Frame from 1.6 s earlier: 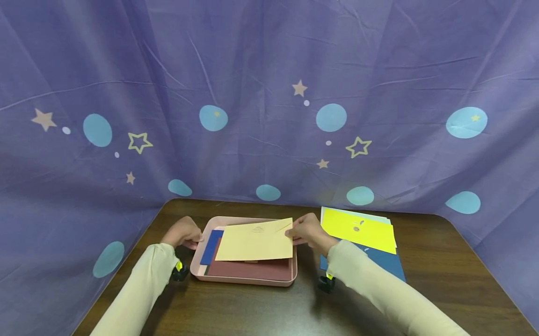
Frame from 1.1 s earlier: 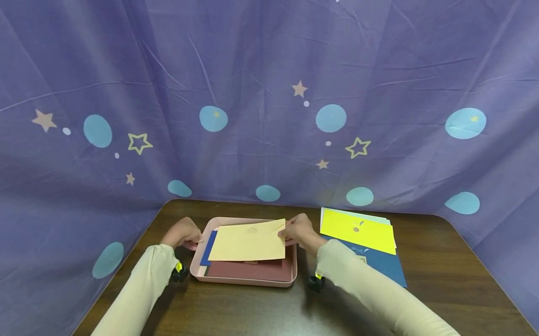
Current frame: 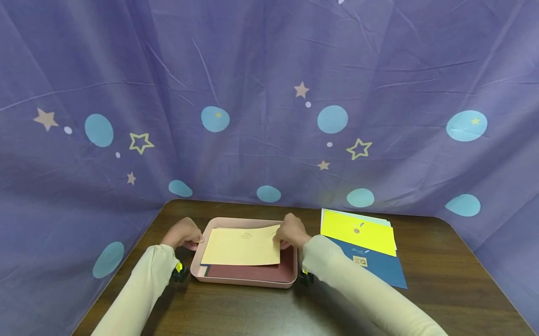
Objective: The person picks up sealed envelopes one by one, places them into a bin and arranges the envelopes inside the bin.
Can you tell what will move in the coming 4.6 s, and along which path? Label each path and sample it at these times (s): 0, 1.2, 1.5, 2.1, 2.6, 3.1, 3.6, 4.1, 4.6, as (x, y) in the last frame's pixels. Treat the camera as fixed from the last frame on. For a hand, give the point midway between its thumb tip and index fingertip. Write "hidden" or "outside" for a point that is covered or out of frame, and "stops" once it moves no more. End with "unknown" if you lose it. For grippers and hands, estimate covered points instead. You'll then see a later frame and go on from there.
right hand: (271, 238) (275, 238) (275, 238) (273, 239) (281, 230) (329, 214) (369, 222) (378, 232) (378, 232)

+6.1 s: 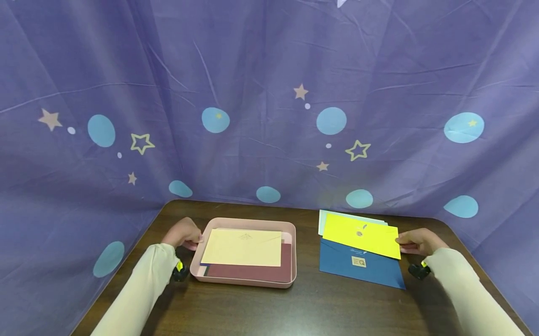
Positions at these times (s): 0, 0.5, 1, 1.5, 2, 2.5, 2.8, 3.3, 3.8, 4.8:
bright yellow envelope: hidden hidden (367, 230) (350, 224) (328, 231) (315, 235) (313, 237) (308, 240) (304, 242) (285, 245)

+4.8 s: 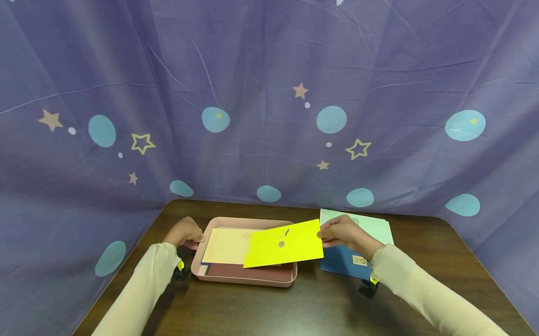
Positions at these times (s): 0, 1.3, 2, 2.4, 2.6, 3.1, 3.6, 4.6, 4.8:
bright yellow envelope: (284, 244) (256, 245) (248, 247) (245, 247) (243, 249) stops
right hand: (311, 234) (283, 238) (276, 240) (273, 239) (272, 240) (273, 240) (275, 235) (275, 242) (276, 243)

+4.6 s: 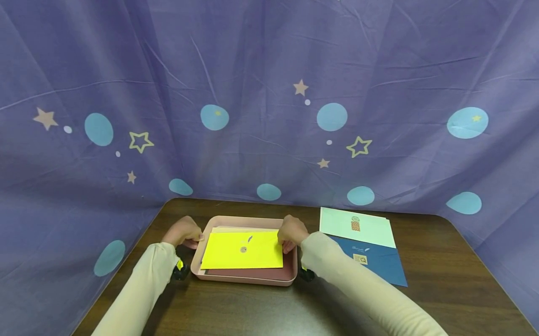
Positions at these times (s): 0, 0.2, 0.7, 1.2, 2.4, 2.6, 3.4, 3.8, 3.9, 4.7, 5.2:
right hand: (275, 241) (276, 241) (276, 240) (287, 232) (349, 239) (354, 243) (360, 250) stops

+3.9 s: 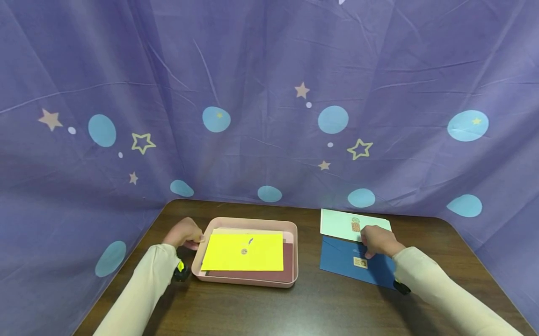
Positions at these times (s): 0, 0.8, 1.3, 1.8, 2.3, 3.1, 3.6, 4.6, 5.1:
dark blue envelope: (361, 262) (363, 263) (364, 261) (363, 260) (363, 261) (366, 260) (365, 257) (338, 237) (316, 235)
right hand: (361, 252) (360, 252) (360, 251) (361, 251) (362, 251) (366, 249) (366, 246) (342, 226) (319, 221)

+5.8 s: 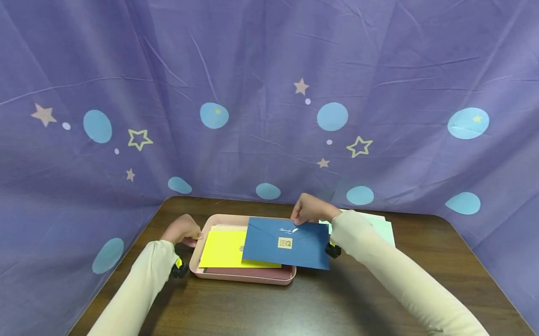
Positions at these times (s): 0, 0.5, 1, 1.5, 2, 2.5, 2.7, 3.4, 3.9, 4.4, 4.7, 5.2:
dark blue envelope: (286, 243) (268, 243) (253, 242) (250, 247) (251, 250) (251, 253) (251, 253) (250, 258) stops
right hand: (287, 223) (271, 224) (258, 224) (254, 229) (254, 231) (255, 234) (255, 234) (255, 234) (256, 232) (286, 213) (317, 206) (359, 212)

